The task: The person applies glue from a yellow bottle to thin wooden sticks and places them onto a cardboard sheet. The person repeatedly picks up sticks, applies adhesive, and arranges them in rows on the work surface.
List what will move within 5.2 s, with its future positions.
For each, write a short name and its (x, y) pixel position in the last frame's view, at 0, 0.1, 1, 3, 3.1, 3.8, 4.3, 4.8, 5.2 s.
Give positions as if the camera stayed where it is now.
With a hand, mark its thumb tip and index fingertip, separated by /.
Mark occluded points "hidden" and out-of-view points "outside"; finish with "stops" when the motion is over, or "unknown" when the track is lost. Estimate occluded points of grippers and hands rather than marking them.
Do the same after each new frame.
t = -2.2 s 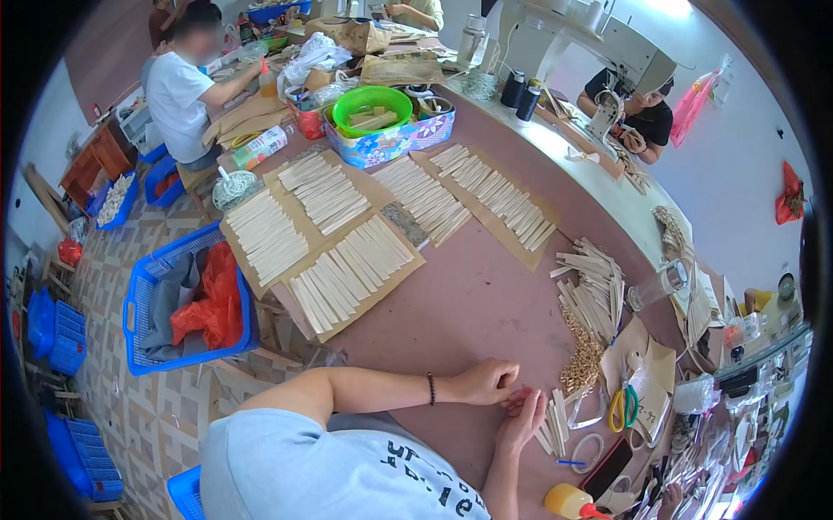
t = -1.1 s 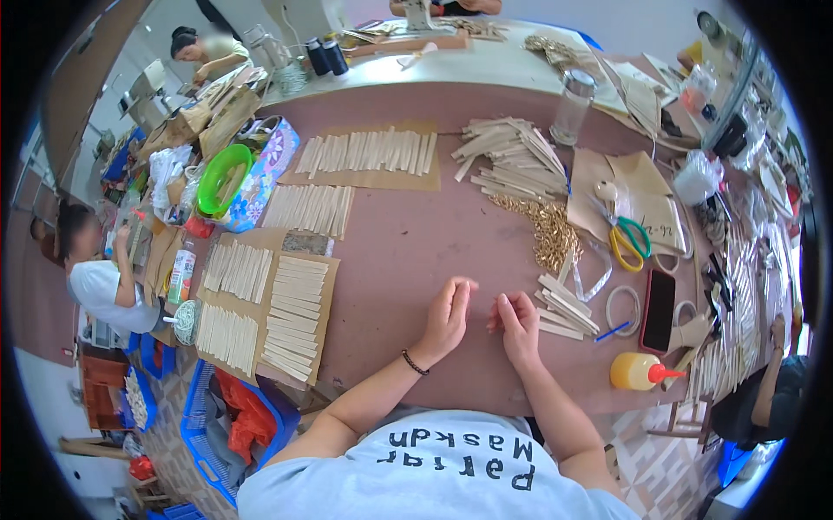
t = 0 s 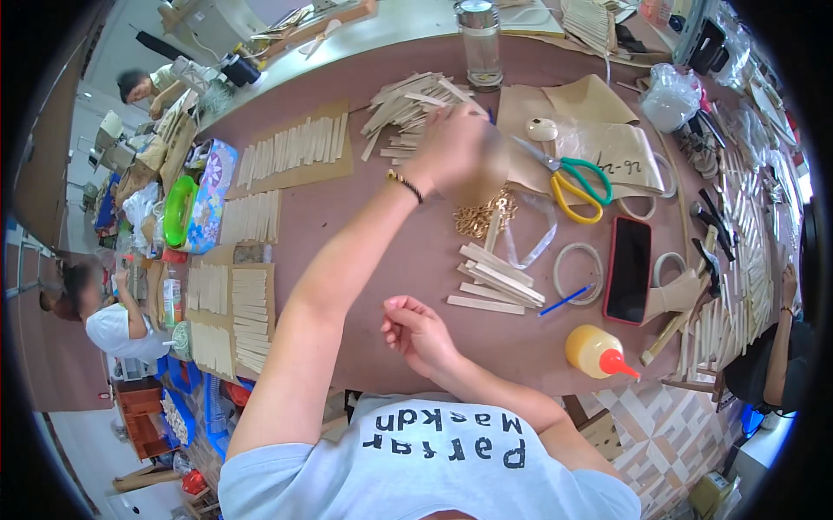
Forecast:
yellow glue bottle with red nozzle: (596, 352) (596, 352) (596, 352) (558, 287) (536, 278) (506, 274) (505, 269) (497, 275) (492, 279)
small bunch of pale sticks: (496, 282) (496, 282) (460, 305) (451, 323) stops
left hand: (469, 141)/(484, 120) (488, 198)/(502, 173) (492, 261)/(500, 249) (404, 309)/(402, 303) (397, 318)/(393, 311) stops
right hand: (391, 303)/(391, 306) (398, 303)/(398, 307) (479, 317)/(482, 284) (565, 309)/(571, 253) (530, 293)/(560, 239) (490, 273)/(521, 236) (487, 266)/(520, 233) (478, 275)/(508, 240) (476, 280)/(503, 242)

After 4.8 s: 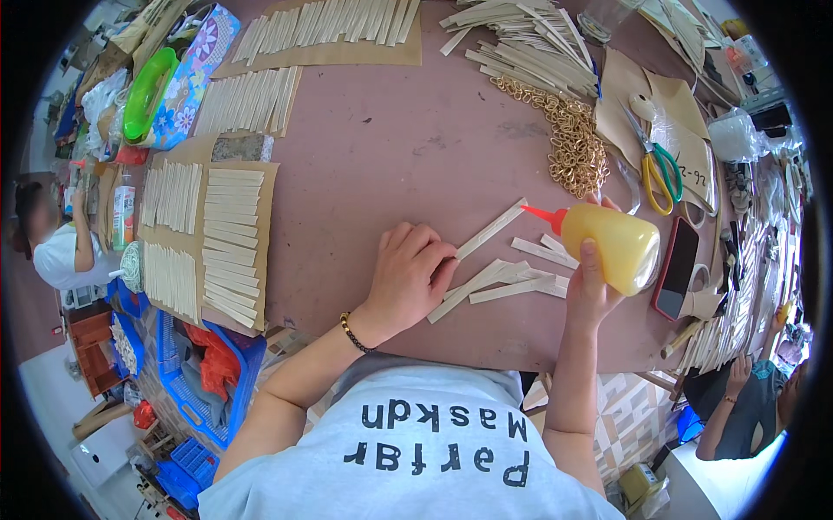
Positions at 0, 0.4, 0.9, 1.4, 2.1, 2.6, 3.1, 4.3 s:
yellow glue bottle with red nozzle: (607, 244) (600, 247) (560, 276) (543, 287) (567, 275) (583, 265) (601, 254) (618, 246)
right hand: (585, 238)/(616, 208) (586, 244)/(612, 209) (538, 285)/(583, 235) (524, 294)/(573, 243) (544, 277)/(593, 238) (561, 266)/(605, 225) (578, 253)/(618, 217) (605, 240)/(629, 210)

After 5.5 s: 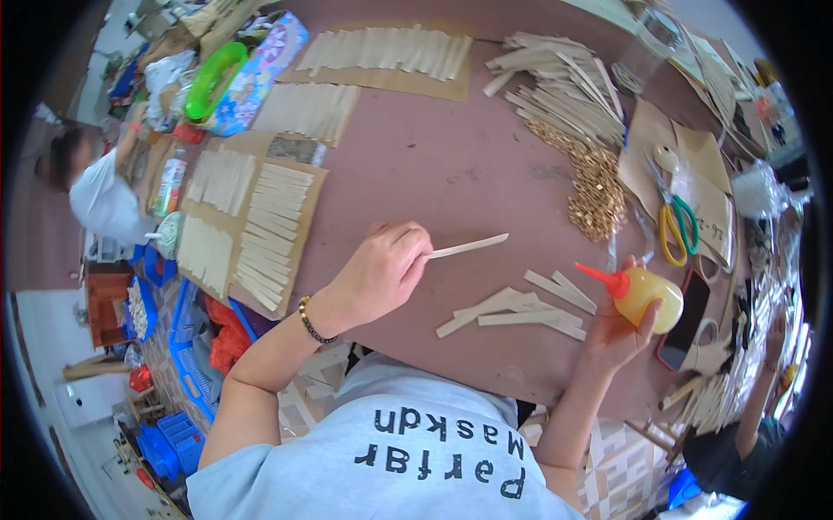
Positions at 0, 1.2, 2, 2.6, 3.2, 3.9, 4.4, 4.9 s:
yellow glue bottle with red nozzle: (644, 298) (636, 291) (641, 296) (649, 303) (651, 303) (644, 297) (635, 295) (627, 291)
thin pale flat stick: (466, 247) (363, 109) stops
thin pale flat stick: (574, 291) (574, 291) (574, 291) (560, 268) (555, 242) (475, 244) (467, 250) (455, 236)
left hand: (422, 255)/(424, 254) (352, 136)/(346, 133) (430, 186)/(426, 177) (520, 274)/(531, 264) (518, 253)/(534, 238) (446, 265)/(448, 255) (434, 271)/(433, 265) (442, 268)/(450, 261)
right hand: (660, 305)/(648, 273) (652, 296)/(640, 266) (658, 303)/(644, 271) (667, 312)/(656, 279) (669, 315)/(658, 280) (662, 309)/(650, 274) (652, 300)/(641, 267) (643, 294)/(631, 263)

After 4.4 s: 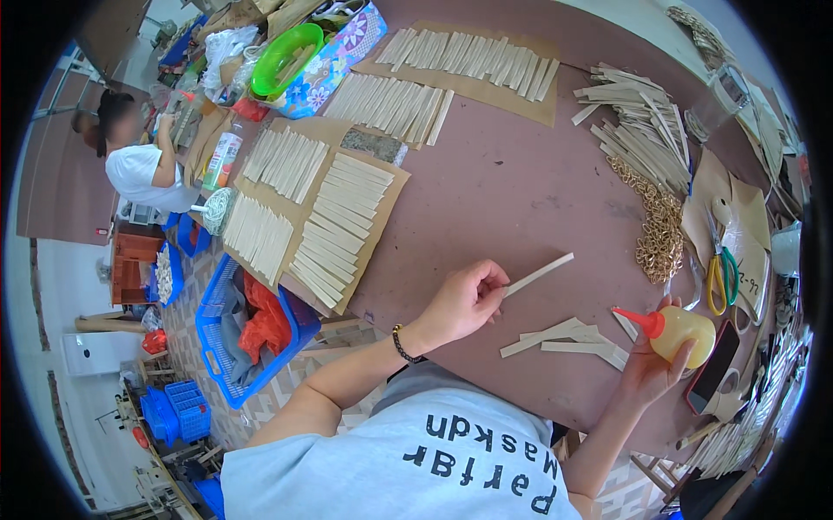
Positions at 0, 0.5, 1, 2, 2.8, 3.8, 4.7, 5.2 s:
yellow glue bottle with red nozzle: (678, 335) (672, 331) (677, 336) (655, 306) (653, 306) (611, 326) (639, 317) (656, 313)
thin pale flat stick: (538, 274) (530, 260) (553, 232) (554, 281) stops
left hand: (503, 290)/(502, 284) (513, 289)/(523, 284) (512, 251)/(507, 248) (511, 311)/(516, 302) (510, 310)/(518, 303) (504, 303)/(510, 298) (510, 300)/(513, 297) (509, 298)/(511, 299)
right hand: (693, 343)/(687, 310) (687, 336)/(679, 305) (691, 342)/(682, 313) (656, 302)/(670, 281) (649, 300)/(670, 278) (591, 330)/(634, 296) (624, 315)/(662, 286) (639, 306)/(678, 286)

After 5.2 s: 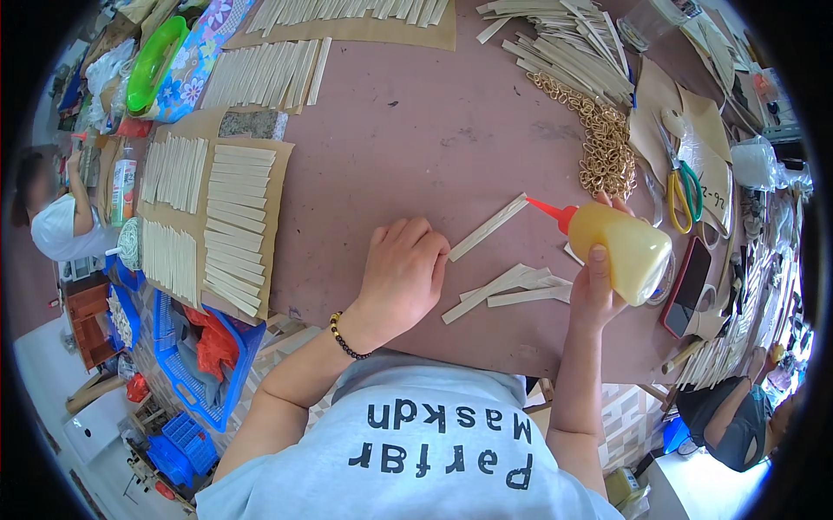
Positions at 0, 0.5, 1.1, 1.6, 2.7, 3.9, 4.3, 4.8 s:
yellow glue bottle with red nozzle: (617, 248) (602, 255) (598, 257) (661, 256) (651, 259) stops
thin pale flat stick: (488, 227) (488, 226) (486, 224) (442, 187) (325, 166) (334, 69) (336, 66) (335, 50)
left hand: (439, 256)/(441, 258) (436, 256)/(439, 257) (437, 255)/(438, 252) (374, 219)/(387, 205) (266, 136)/(276, 128) (343, 37)/(342, 33) (342, 19)/(346, 2) (333, 59)/(332, 30)
right hand: (596, 245)/(638, 213) (583, 254)/(623, 214) (584, 260)/(616, 218) (678, 261)/(663, 225) (670, 265)/(653, 229) stops

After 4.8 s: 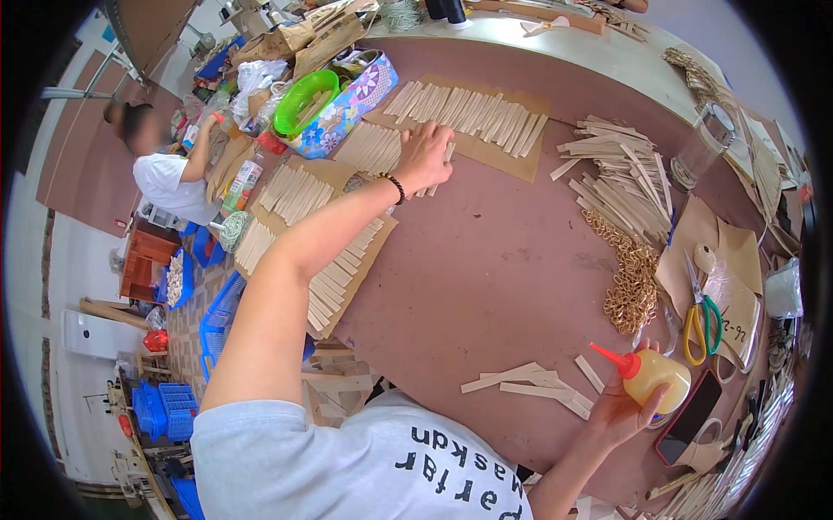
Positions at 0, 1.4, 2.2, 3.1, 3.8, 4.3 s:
yellow glue bottle with red nozzle: (653, 378) (674, 396) (671, 390) (589, 322) (589, 322) (553, 333)
thin pale flat stick: hidden (556, 292) (558, 316) (491, 306) stops
left hand: (444, 163)/(448, 139) (515, 303)/(530, 296) (524, 326)/(542, 312) (453, 339)/(457, 325) (449, 343)/(455, 329) (451, 334)/(450, 321)
right hand: (668, 386)/(663, 354) (687, 413)/(688, 371) (685, 405)/(683, 364) (578, 315)/(609, 292) (572, 318)/(609, 294) (539, 333)/(575, 302)

